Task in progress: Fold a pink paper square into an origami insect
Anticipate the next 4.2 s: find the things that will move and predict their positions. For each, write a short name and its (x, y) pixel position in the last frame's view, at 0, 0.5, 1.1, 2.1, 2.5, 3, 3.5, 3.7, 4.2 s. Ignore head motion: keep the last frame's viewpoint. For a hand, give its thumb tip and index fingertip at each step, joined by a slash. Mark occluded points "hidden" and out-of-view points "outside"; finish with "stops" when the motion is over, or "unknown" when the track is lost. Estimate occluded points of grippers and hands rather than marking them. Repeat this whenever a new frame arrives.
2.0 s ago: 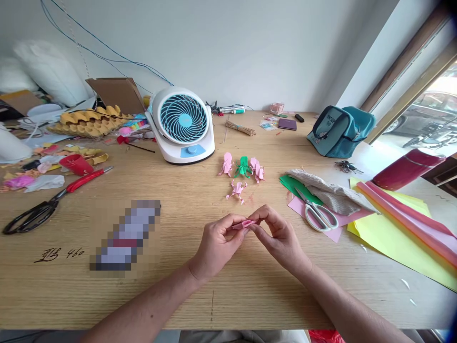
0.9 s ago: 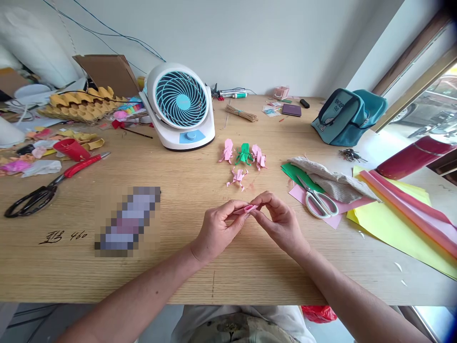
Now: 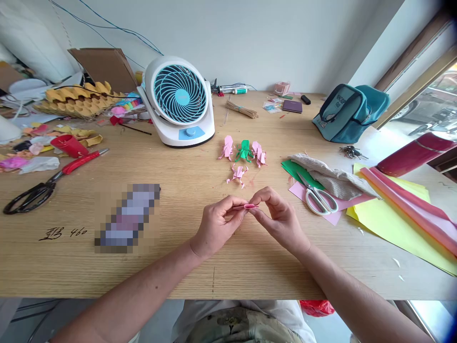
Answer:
partly folded pink origami paper: (248, 206) (248, 212) (248, 211) (248, 210) (250, 219) (245, 206) (251, 215) (247, 210) (243, 205)
left hand: (247, 210)/(250, 208) (252, 213)/(247, 202) (252, 214)/(248, 202) (255, 213)/(248, 205) (255, 218)/(249, 210) (251, 208)/(239, 201) (254, 214)/(244, 206) (249, 207)/(242, 202) (245, 204)/(244, 201)
right hand: (251, 209)/(252, 208) (249, 204)/(251, 206) (245, 209)/(248, 210) (243, 208)/(247, 212) (249, 204)/(251, 207) (243, 207)/(244, 211) (262, 193)/(254, 197) (263, 193)/(254, 189) (242, 209)/(246, 212)

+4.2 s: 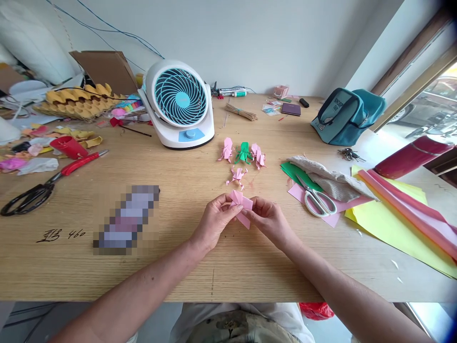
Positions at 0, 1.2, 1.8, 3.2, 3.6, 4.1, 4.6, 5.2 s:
partly folded pink origami paper: (242, 207) (242, 212) (241, 214) (236, 202) (236, 203) (238, 209) (244, 226) (247, 219)
left hand: (245, 206)/(244, 203) (250, 207)/(240, 210) (249, 207)/(240, 211) (237, 193)/(234, 199) (238, 193)/(234, 198) (242, 197)/(237, 198) (251, 211)/(249, 210) (253, 213)/(247, 215)
right hand: (242, 210)/(246, 214) (240, 213)/(251, 223) (240, 217)/(251, 226) (237, 219)/(237, 228) (237, 227)/(249, 240) (250, 208)/(244, 205) (250, 213)/(248, 214) (257, 206)/(253, 196)

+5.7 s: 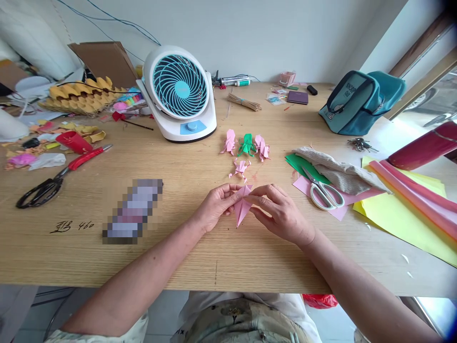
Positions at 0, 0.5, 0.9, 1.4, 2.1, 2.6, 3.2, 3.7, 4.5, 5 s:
partly folded pink origami paper: (242, 204) (245, 200) (243, 203) (242, 197) (240, 195) (239, 194) (240, 195) (240, 201) (249, 205) (241, 219)
left hand: (247, 192)/(245, 191) (245, 190)/(243, 194) (244, 193)/(245, 183) (244, 208)/(246, 176) (241, 198)/(240, 176) (244, 196)/(237, 176) (245, 199)/(243, 184) (253, 205)/(250, 192) (250, 212)/(253, 202) (248, 211)/(252, 204)
right hand: (254, 209)/(242, 199) (252, 209)/(255, 209) (255, 206)/(245, 200) (259, 200)/(251, 197) (257, 205)/(244, 200) (255, 206)/(245, 199) (264, 201)/(252, 187) (255, 211)/(245, 206) (266, 215)/(268, 211) (262, 220)/(262, 221)

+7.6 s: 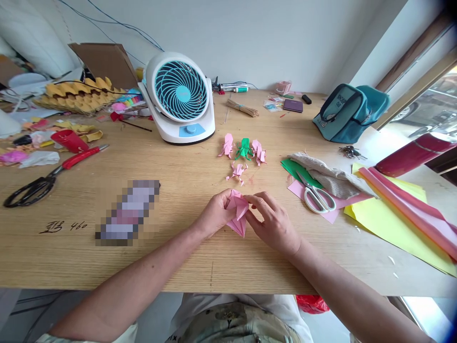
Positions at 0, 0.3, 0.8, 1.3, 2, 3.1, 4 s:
left hand: (253, 208)/(245, 202) (252, 205)/(245, 201) (249, 212)/(244, 196) (246, 206)/(245, 194) (245, 216)/(248, 201) (251, 207)/(244, 196) (243, 208)/(244, 193)
right hand: (248, 210)/(240, 197) (241, 217)/(241, 190) (244, 213)/(246, 212) (249, 215)/(240, 209) (248, 217)/(243, 213) (252, 215)/(241, 214) (246, 222)/(237, 220)

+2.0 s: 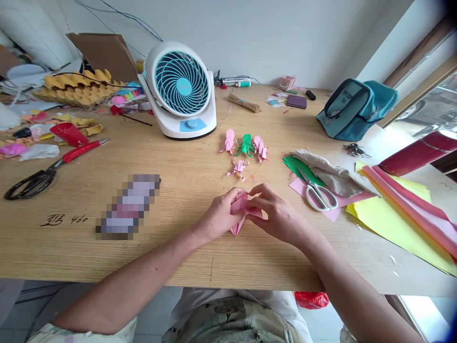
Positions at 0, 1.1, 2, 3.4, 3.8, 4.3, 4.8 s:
partly folded pink origami paper: (240, 210) (237, 207) (235, 208) (235, 202) (236, 205) (238, 212) (239, 199)
left hand: (246, 212)/(249, 197) (252, 204)/(245, 193) (244, 205)/(245, 190) (246, 194)/(240, 185) (247, 198)/(242, 186) (252, 207)/(248, 192) (249, 198)/(244, 193)
right hand: (249, 214)/(244, 209) (253, 212)/(242, 210) (247, 219)/(238, 216) (241, 207)/(247, 211) (246, 199)/(248, 206) (245, 203)/(253, 210) (251, 196)/(254, 204)

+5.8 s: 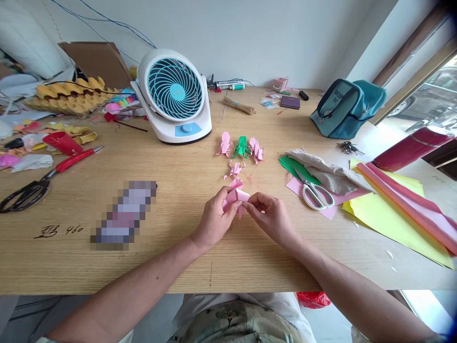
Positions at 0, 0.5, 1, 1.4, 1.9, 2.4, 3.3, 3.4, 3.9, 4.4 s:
partly folded pink origami paper: (236, 198) (236, 199) (236, 200) (237, 203) (238, 204) (239, 206) (242, 212) (241, 212) (243, 215) (239, 209)
left hand: (241, 200)/(241, 188) (246, 204)/(240, 185) (249, 206)/(243, 190) (252, 210)/(246, 196) (252, 213)/(246, 189) (250, 212)/(246, 206) (250, 219)/(248, 209) (250, 219)/(248, 210) (250, 224)/(248, 217) (252, 211)/(248, 202)

